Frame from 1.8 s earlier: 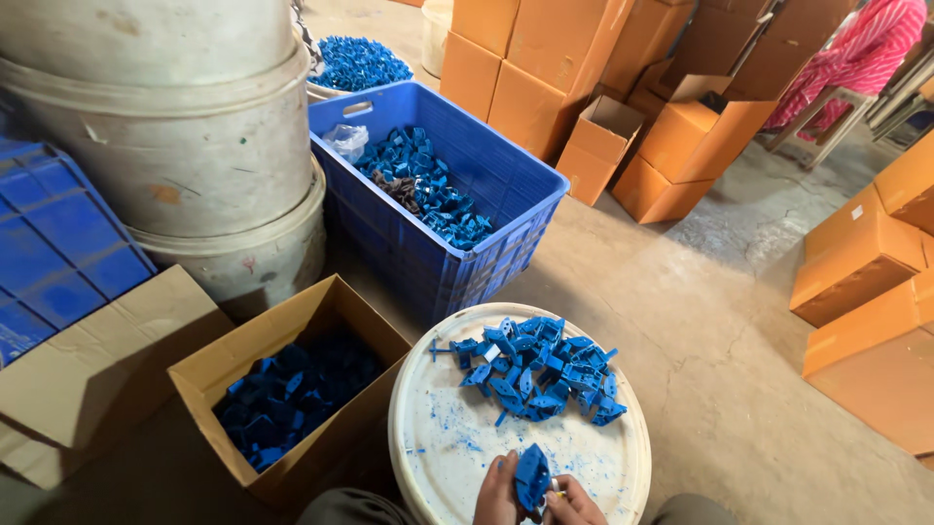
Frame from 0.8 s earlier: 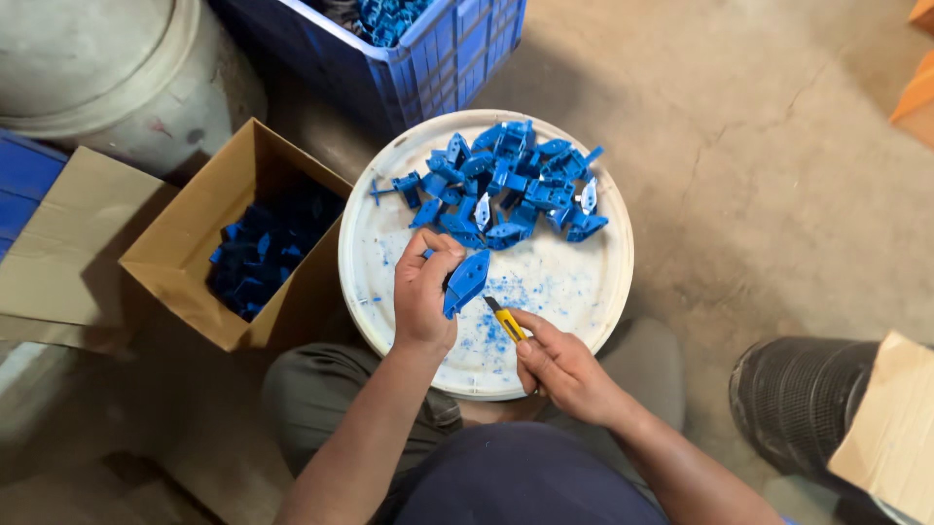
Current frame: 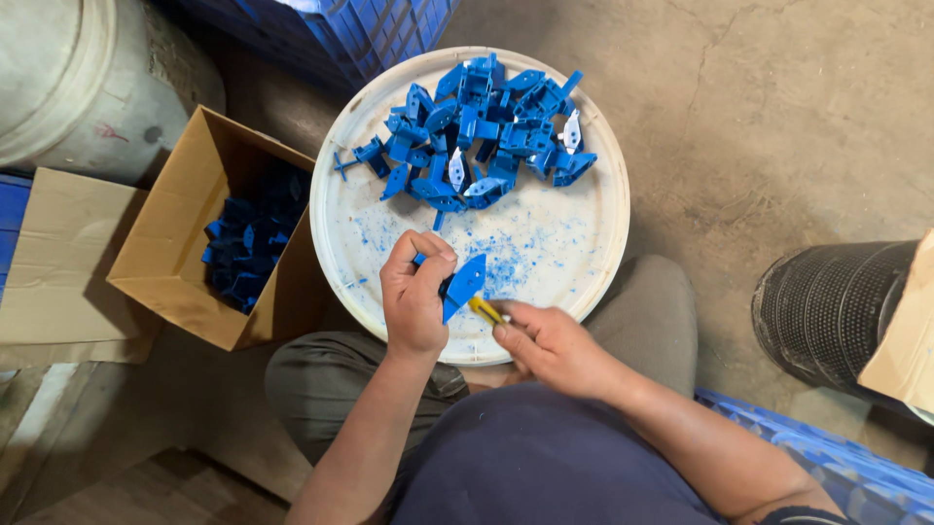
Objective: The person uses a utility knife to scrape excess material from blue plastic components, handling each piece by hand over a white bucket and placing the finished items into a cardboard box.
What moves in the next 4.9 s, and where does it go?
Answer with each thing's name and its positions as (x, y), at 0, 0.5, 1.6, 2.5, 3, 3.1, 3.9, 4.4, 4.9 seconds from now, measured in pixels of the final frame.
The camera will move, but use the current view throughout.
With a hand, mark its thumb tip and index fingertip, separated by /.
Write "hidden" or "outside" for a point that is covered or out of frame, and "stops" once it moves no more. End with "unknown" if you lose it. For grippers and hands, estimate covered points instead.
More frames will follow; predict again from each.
yellow utility knife: (489, 312) (485, 304) (501, 303) (503, 286) (485, 308) (484, 312) (483, 311) (484, 305) (500, 301)
left hand: (448, 258)/(440, 269) (446, 259)/(442, 271) (443, 258)/(439, 271) (438, 265)/(440, 248) (446, 262)/(439, 270) (449, 263)/(442, 272) (448, 267)/(439, 276) (446, 267)/(440, 274) (434, 260)/(430, 268)
right hand: (498, 332)/(478, 312) (503, 326)/(491, 298) (512, 320)/(504, 293) (508, 315)/(488, 291) (498, 326)/(490, 297) (497, 328)/(492, 307) (495, 336)/(485, 312) (503, 326)/(491, 297) (508, 326)/(498, 296)

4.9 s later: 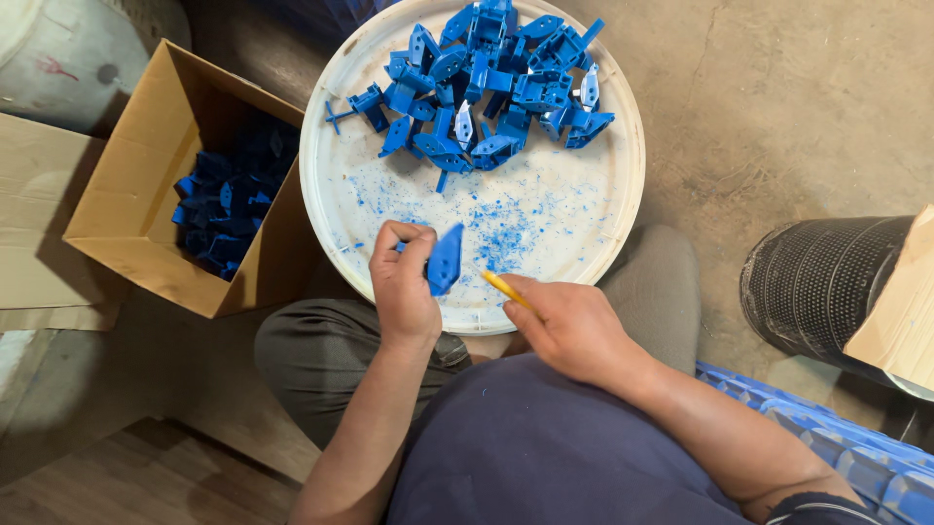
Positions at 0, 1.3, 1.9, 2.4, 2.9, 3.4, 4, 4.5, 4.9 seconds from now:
blue plastic component: (445, 260) (479, 307) stops
yellow utility knife: (501, 284) (506, 316) (505, 306) (505, 323) (504, 317) (506, 303) (517, 307) stops
left hand: (429, 240)/(426, 248) (505, 348)/(501, 295) (519, 333)/(500, 293) (510, 347)/(503, 303) (513, 342)/(501, 296) (524, 322)/(496, 287) (514, 328)/(492, 283) (512, 334)/(497, 288) (514, 334)/(499, 287)
right hand: (509, 310)/(499, 279) (518, 329)/(515, 306) (521, 320)/(515, 297) (520, 333)/(517, 311) (519, 328)/(516, 306) (524, 319)/(511, 294) (528, 314)/(520, 298) stops

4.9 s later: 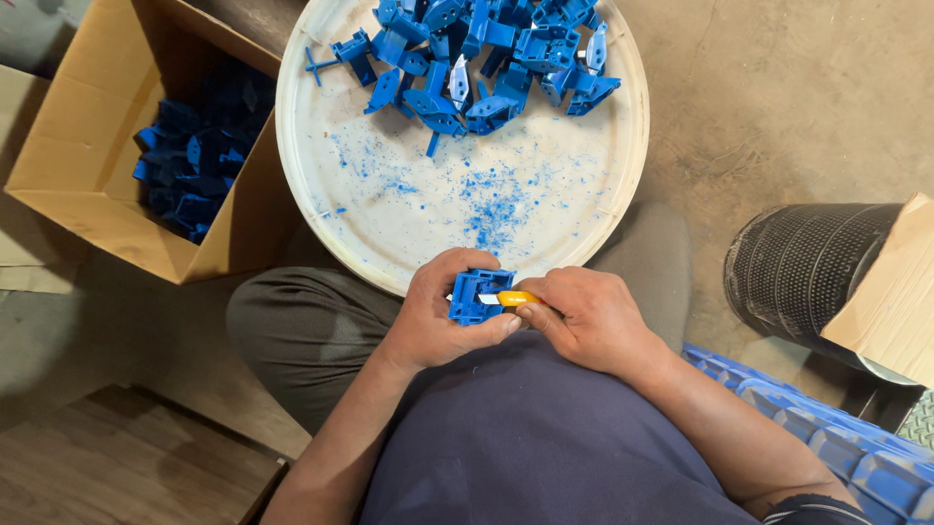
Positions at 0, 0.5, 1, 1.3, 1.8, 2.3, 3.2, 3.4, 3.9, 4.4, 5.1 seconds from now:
yellow utility knife: (512, 298) (511, 296) (521, 290) (516, 292) (516, 293) (512, 279) (507, 288) (511, 280) (507, 281) (524, 278) (513, 283)
left hand: (511, 326)/(498, 274) (517, 318)/(496, 273) (500, 303)/(493, 266) (501, 307)/(499, 270) (499, 310)/(501, 275) (519, 306)/(498, 268) (526, 304)/(498, 267) (532, 299)/(499, 263) (527, 297)/(495, 261) (518, 296)/(491, 263) (513, 300)/(492, 261)
right hand: (523, 311)/(517, 294) (525, 308)/(518, 287) (533, 295)/(522, 281) (527, 295)/(521, 288) (524, 297)/(520, 295) (525, 298)/(515, 262) (523, 294)/(521, 297) (529, 286)/(518, 285) (529, 288)/(522, 292) (534, 286)/(524, 275) (529, 295)/(515, 268)

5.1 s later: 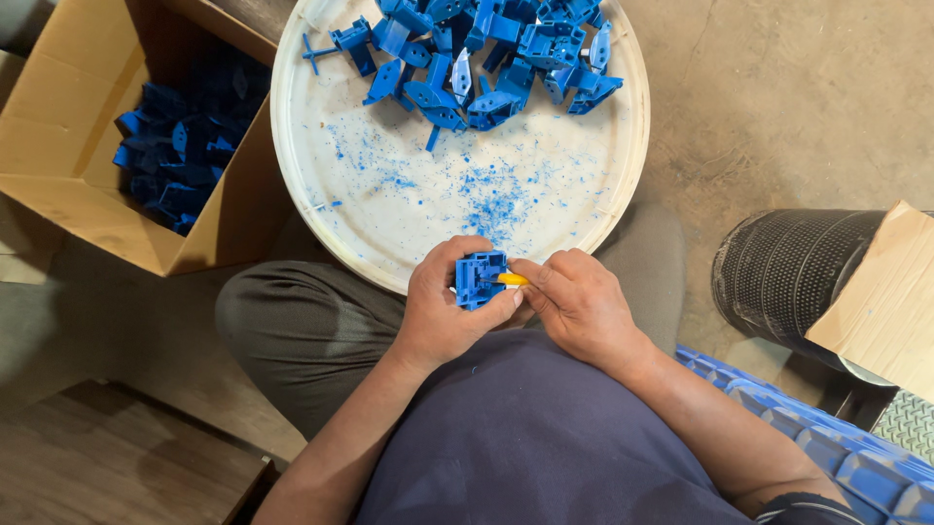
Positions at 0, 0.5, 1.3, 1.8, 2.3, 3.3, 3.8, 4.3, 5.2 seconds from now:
blue plastic component: (480, 279) (479, 279) (480, 280) (483, 285) (486, 292) stops
yellow utility knife: (512, 279) (513, 280) (512, 280) (512, 284) (519, 294) (513, 302) (522, 290) stops
left hand: (512, 295)/(492, 256) (511, 296)/(492, 258) (513, 295)/(492, 261) (514, 297)/(495, 262) (508, 316)/(505, 276) (516, 326)/(509, 280) (520, 314)/(499, 272) (520, 320)/(504, 278) (521, 327)/(501, 277)
right hand: (527, 291)/(514, 264) (526, 291)/(513, 264) (526, 293)/(513, 265) (526, 294)/(514, 270) (524, 303)/(514, 298) (525, 318)/(521, 287) (531, 304)/(524, 279) (526, 306)/(524, 287) (526, 304)/(523, 292)

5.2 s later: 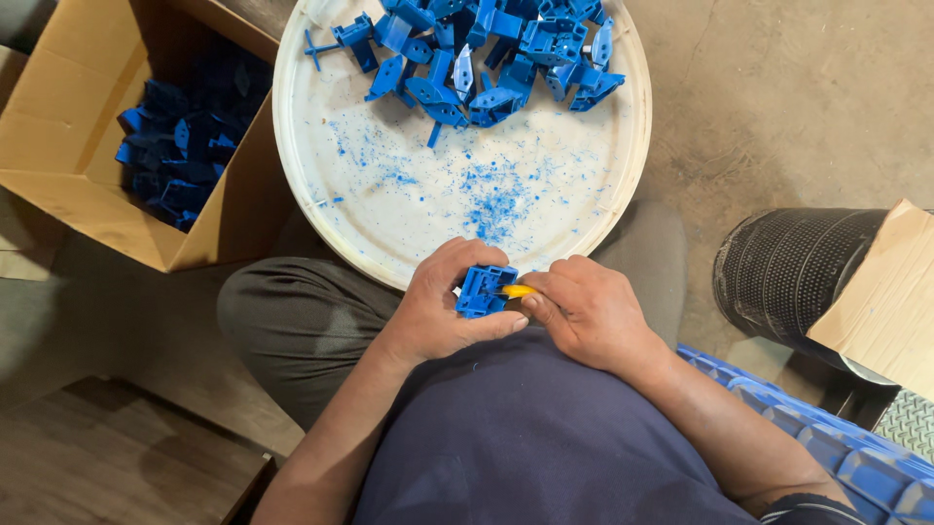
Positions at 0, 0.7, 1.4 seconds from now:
blue plastic component: (483, 290) (515, 285) (478, 286)
yellow utility knife: (518, 290) (540, 262) (537, 272)
left hand: (519, 324)/(500, 274) (530, 306)/(523, 247) (475, 249)/(476, 235)
right hand: (524, 301)/(521, 289) (519, 280)/(505, 226) (546, 289)/(523, 260)

